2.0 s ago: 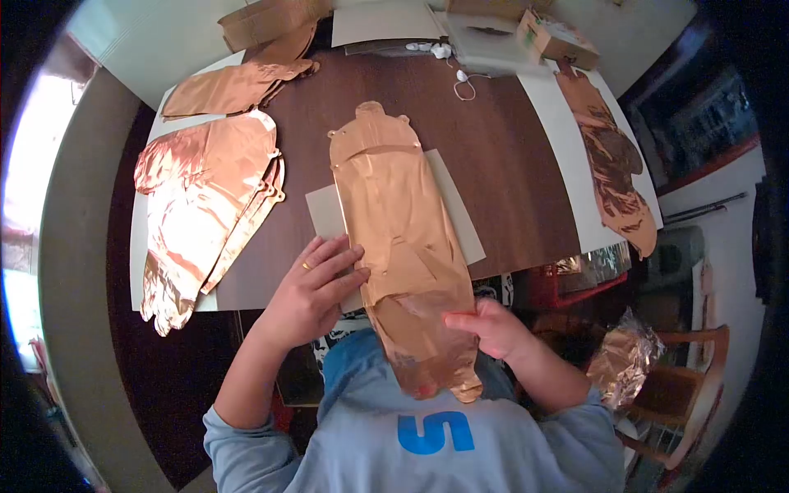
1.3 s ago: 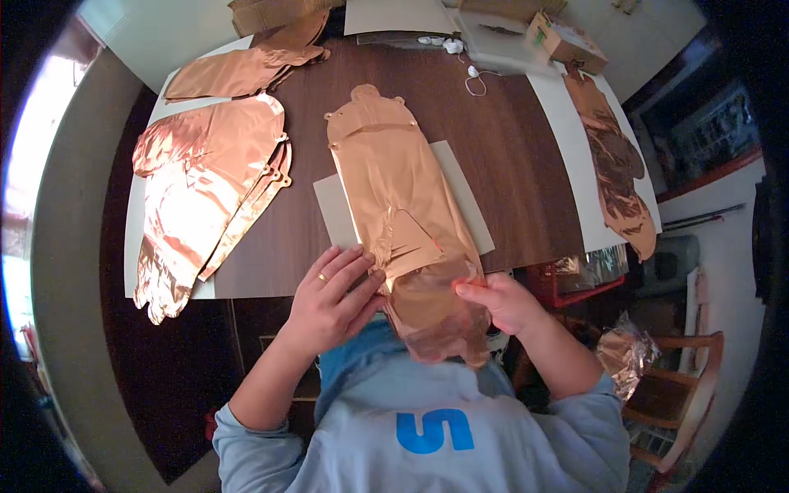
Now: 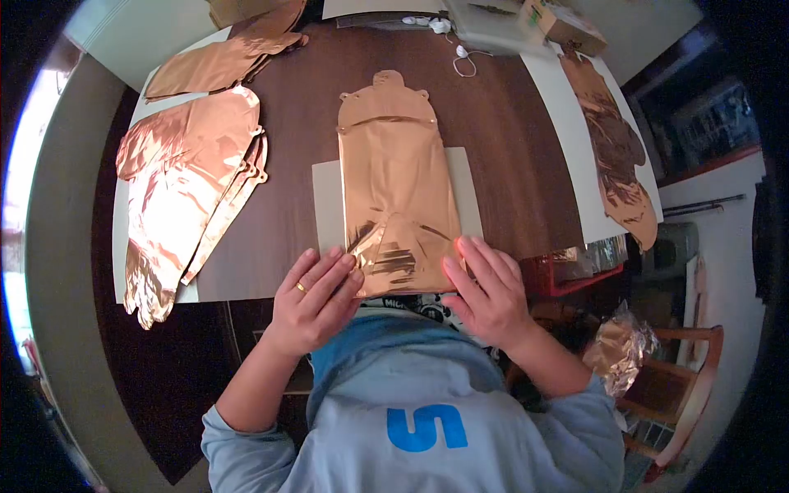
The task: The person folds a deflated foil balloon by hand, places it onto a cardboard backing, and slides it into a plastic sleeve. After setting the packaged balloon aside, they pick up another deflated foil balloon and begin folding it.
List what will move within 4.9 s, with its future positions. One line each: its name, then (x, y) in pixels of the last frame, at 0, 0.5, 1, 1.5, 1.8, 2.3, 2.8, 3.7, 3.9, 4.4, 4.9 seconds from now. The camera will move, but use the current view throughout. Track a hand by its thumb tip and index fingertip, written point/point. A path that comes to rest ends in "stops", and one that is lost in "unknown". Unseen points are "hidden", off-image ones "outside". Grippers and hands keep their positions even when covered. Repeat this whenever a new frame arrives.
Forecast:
rose-gold foil balloon: (394, 195) (392, 190) (384, 188) (387, 187) (390, 185) (384, 185) (386, 188) (387, 192) (390, 198) (390, 85) (406, 158)
left hand: (354, 294)/(358, 275) (362, 295)/(358, 272) (362, 293)/(359, 267) (356, 286)/(357, 268) (359, 288)/(358, 269) (354, 287)/(356, 266) (351, 288)/(358, 268) (353, 289)/(356, 283) (349, 303)/(355, 295) (303, 231)/(327, 206) (356, 267)/(372, 244)
right hand: (443, 298)/(448, 260) (454, 276)/(449, 245) (451, 280)/(446, 238) (452, 279)/(454, 240) (416, 304)/(401, 273) (429, 281)/(420, 253) (433, 282)/(425, 255) (460, 275)/(449, 253) (466, 285)/(461, 268) (504, 198)/(496, 165) (430, 289)/(414, 239)

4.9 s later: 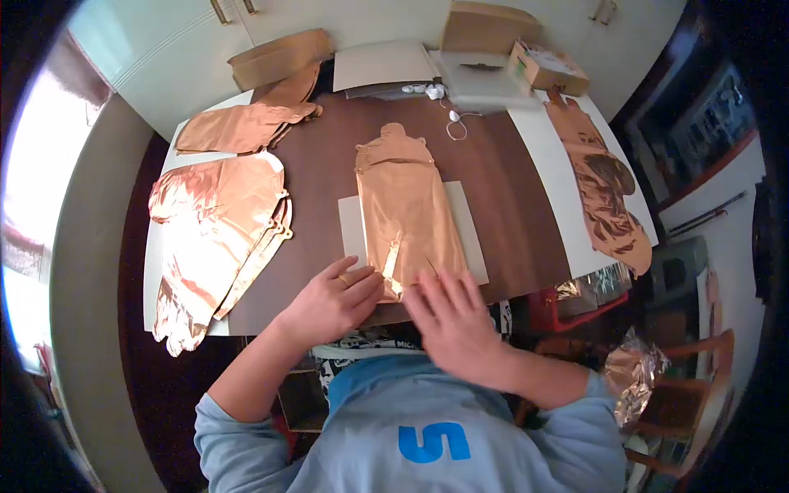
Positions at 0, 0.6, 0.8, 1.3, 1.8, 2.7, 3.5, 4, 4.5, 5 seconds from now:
rose-gold foil balloon: (404, 219) (407, 243) (407, 220) (403, 209) (400, 219) (408, 235) (406, 227) stops
cardboard backing card: (466, 234) (466, 234) (466, 234) (466, 234) (463, 244) (489, 170) (467, 244) (470, 239) (372, 291) (381, 294)
left hand: (366, 309)/(379, 290) (427, 242)/(450, 202) (411, 193)/(425, 154) (438, 292)/(418, 230) (444, 314)/(421, 248) (415, 316)/(422, 278) (429, 310)/(427, 261) (405, 316)/(399, 269) (375, 263)/(358, 237) (381, 267)/(361, 231)
right hand: (427, 326)/(412, 285) (406, 321)/(381, 291) (407, 322)/(381, 291) (426, 308)/(413, 267) (450, 207)/(454, 183) (537, 142)/(536, 143) (473, 278)/(486, 291) (464, 285)/(466, 296) (472, 283)/(475, 293) (474, 274)/(480, 290)

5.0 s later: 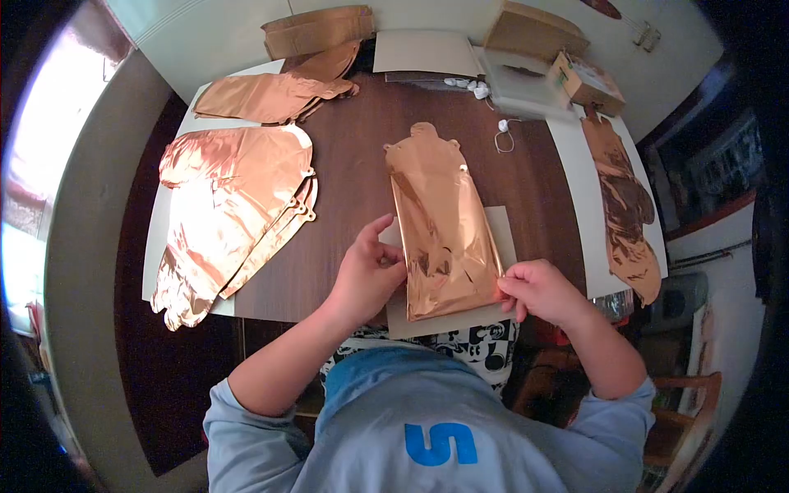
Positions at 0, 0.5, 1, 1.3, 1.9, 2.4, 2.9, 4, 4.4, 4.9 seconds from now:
cardboard backing card: (399, 290) (398, 281) (391, 272) (507, 259) stops
left hand: (407, 264)/(388, 222) (407, 259)/(391, 215) (398, 241)/(383, 205) (397, 263)/(410, 232) (415, 284)/(416, 247) (414, 289)/(419, 246) (413, 289)/(416, 247) (434, 301)/(419, 244) (401, 279)/(403, 227) (420, 297)/(431, 247)
right hand: (499, 283)/(501, 299) (438, 325)/(441, 274) (405, 338)/(406, 275) (402, 337)/(405, 278) (422, 320)/(437, 258) (442, 293)/(470, 238) (477, 292)/(509, 245) (439, 355)/(450, 298) (441, 355)/(450, 298) (426, 359)/(439, 299)

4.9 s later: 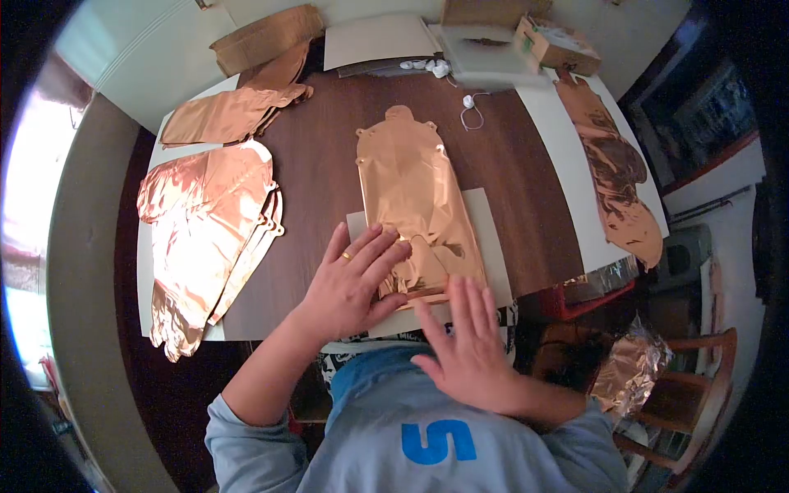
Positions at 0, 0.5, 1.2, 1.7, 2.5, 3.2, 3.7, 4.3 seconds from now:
rose-gold foil balloon: (415, 210) (414, 209) (423, 207) (418, 198) (421, 212) (436, 289) (417, 322) (425, 338)
cardboard backing card: (487, 240) (487, 240) (487, 240) (487, 240) (487, 240) (503, 315) (496, 339) (501, 376)
left hand: (399, 298)/(402, 245) (388, 282)/(395, 230) (404, 248)/(410, 189) (454, 295)/(479, 250) (416, 269)/(416, 212) (372, 316)/(334, 253) (387, 356)/(341, 272) (379, 361)/(337, 289)
right hand: (415, 362)/(417, 299) (395, 355)/(384, 301) (401, 349)/(386, 302) (406, 342)/(389, 306) (437, 338)/(439, 306) (493, 358)/(479, 341) (478, 387)/(469, 378) (479, 339)/(488, 277)

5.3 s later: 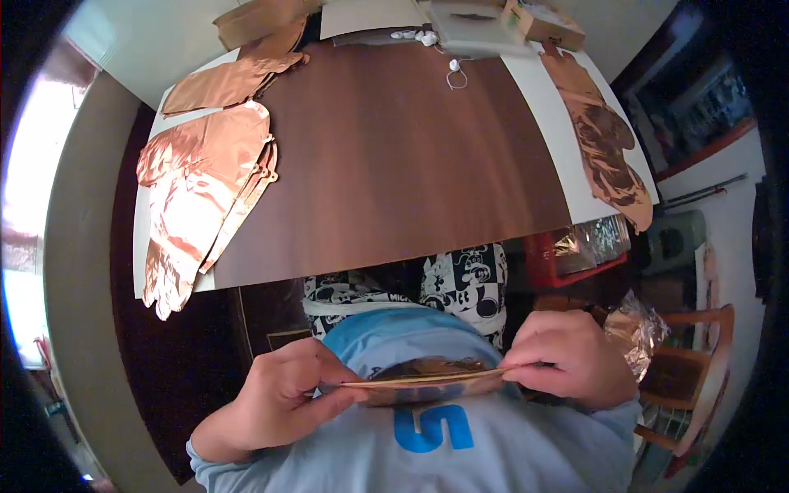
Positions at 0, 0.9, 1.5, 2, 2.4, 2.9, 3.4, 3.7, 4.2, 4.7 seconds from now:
rose-gold foil balloon: (425, 380) (421, 203) (405, 208) (391, 215) (401, 213) (394, 214) (396, 214) (410, 208) (409, 205) (408, 212)
cardboard backing card: (425, 380) (427, 265) (414, 277) (414, 277) (414, 277) (414, 277) (414, 277) (427, 274) (452, 266) (516, 90)
left hand: (358, 393)/(352, 383) (434, 235)/(411, 169) (400, 235)/(387, 176) (357, 229)/(333, 171) (407, 244)/(380, 182) (383, 284)/(369, 205) (369, 247)/(378, 216) (367, 237)/(378, 206) (367, 224)/(386, 199) (370, 226)/(387, 200)
right hand: (510, 378)/(507, 366) (450, 158)/(453, 144) (414, 221)/(425, 162) (414, 222)/(422, 162) (413, 221)/(422, 164) (412, 220)/(422, 162) (416, 220)/(423, 161) (506, 245)/(515, 246) (511, 261)/(498, 256) (537, 146)/(541, 145)

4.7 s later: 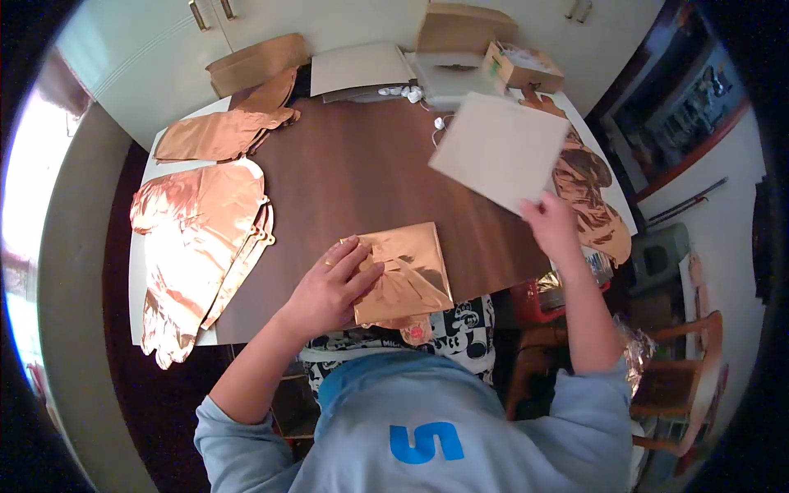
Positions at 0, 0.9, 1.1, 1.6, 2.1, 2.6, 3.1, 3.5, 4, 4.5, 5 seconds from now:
rose-gold foil balloon: (401, 275) (394, 262) (392, 262) (389, 253) (396, 264) (397, 263) (395, 262) (390, 245) (395, 257) (396, 263) (362, 267)
cardboard backing card: (499, 153) (369, 331) stops
small white string bundle: (439, 126) (439, 126) (439, 126) (439, 126) (439, 126) (439, 126) (443, 141) (449, 307) hidden hidden hidden
left hand: (366, 288)/(382, 266) (353, 290)/(367, 254) (350, 285)/(366, 254) (349, 280)/(364, 250) (358, 295)/(381, 263) (363, 298)/(378, 263) (362, 301)/(379, 263) (352, 281)/(370, 246) (362, 290)/(378, 252) (390, 336)/(383, 261) (368, 309)/(336, 246)
right hand: (519, 204)/(522, 201) (439, 328)/(426, 299) (438, 321)/(419, 298) (409, 280)/(404, 265) (421, 256)/(438, 203) (461, 159)/(462, 153) (438, 147)/(447, 145) (457, 311)/(453, 298) (396, 271)/(385, 243) (454, 240)/(449, 199) (377, 269)/(373, 216)

